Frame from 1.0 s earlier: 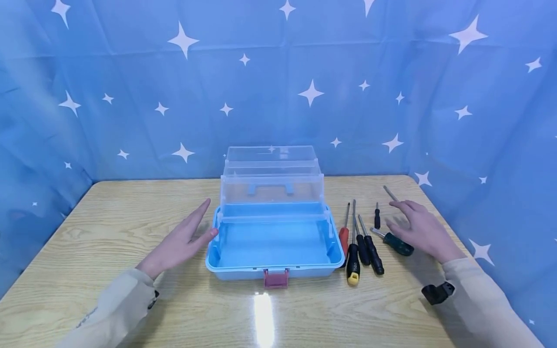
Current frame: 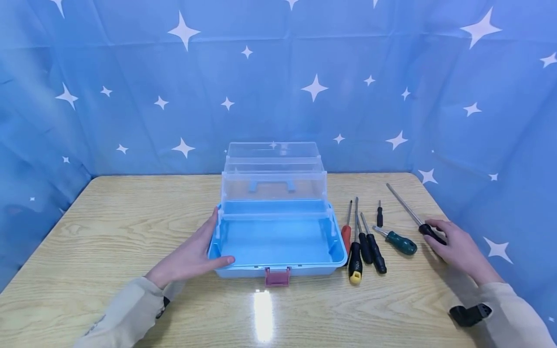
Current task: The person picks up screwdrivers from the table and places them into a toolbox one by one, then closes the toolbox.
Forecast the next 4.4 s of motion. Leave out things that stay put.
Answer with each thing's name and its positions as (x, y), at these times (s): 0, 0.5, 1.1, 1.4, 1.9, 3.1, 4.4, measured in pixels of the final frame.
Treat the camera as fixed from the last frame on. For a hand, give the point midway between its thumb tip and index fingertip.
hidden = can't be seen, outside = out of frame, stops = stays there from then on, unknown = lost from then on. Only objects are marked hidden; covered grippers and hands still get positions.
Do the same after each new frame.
long flathead screwdriver with black and yellow handle: (419, 222) (418, 221) (417, 220) (417, 222) (418, 221) (418, 220) (408, 213)

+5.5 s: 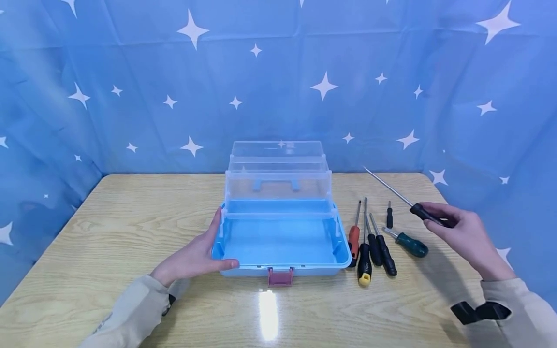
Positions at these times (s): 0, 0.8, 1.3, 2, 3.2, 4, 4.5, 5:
long flathead screwdriver with black and yellow handle: (408, 203) (400, 205) (397, 209) (372, 218) (334, 230) (308, 237) (293, 243) (283, 251)
right hand: (430, 212) (426, 214) (426, 218) (403, 227) (367, 236) (342, 241) (328, 245) (315, 251)

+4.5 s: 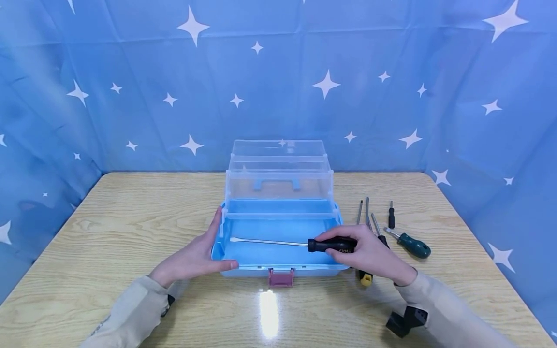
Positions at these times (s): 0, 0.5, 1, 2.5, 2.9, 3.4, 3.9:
long flathead screwdriver with black and yellow handle: (294, 244) (283, 252) (279, 255) (287, 261) stops
right hand: (329, 247) (316, 252) (310, 254) (366, 241) (373, 250) (380, 255) (385, 255)

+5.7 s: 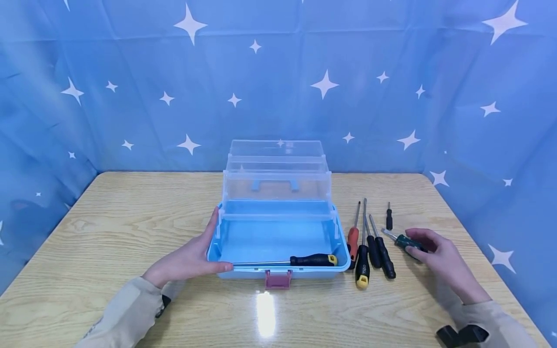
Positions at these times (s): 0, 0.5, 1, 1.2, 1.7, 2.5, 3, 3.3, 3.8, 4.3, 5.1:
stubby green-handled screwdriver: (405, 243) (407, 243) (402, 241) (402, 239) (399, 232) (388, 226) (386, 219) (389, 213) (380, 204) (368, 198) (344, 188)
right hand: (413, 239) (409, 242) (406, 239) (406, 237) (405, 232) (394, 224) (395, 218) (398, 212) (389, 203) (376, 197) (352, 186)

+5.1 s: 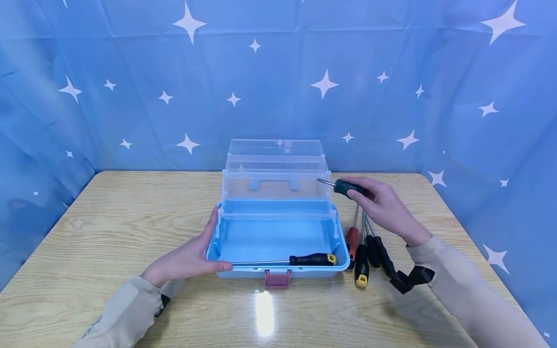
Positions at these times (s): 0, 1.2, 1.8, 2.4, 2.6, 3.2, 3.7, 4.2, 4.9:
stubby green-handled screwdriver: (344, 188) (305, 175) (287, 168) (270, 163) (264, 164) (255, 166) stops
right hand: (352, 185) (312, 174) (293, 166) (277, 162) (270, 162) (266, 158) (283, 160) (291, 169) (305, 185)

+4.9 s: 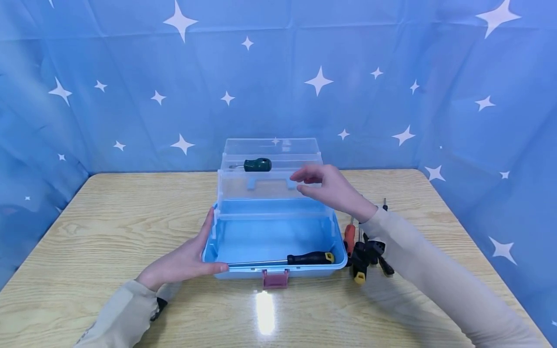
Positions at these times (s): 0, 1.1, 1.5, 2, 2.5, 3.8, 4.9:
right hand: (301, 184) (339, 198) (350, 205) (355, 217) (356, 228) (355, 246) (353, 237)

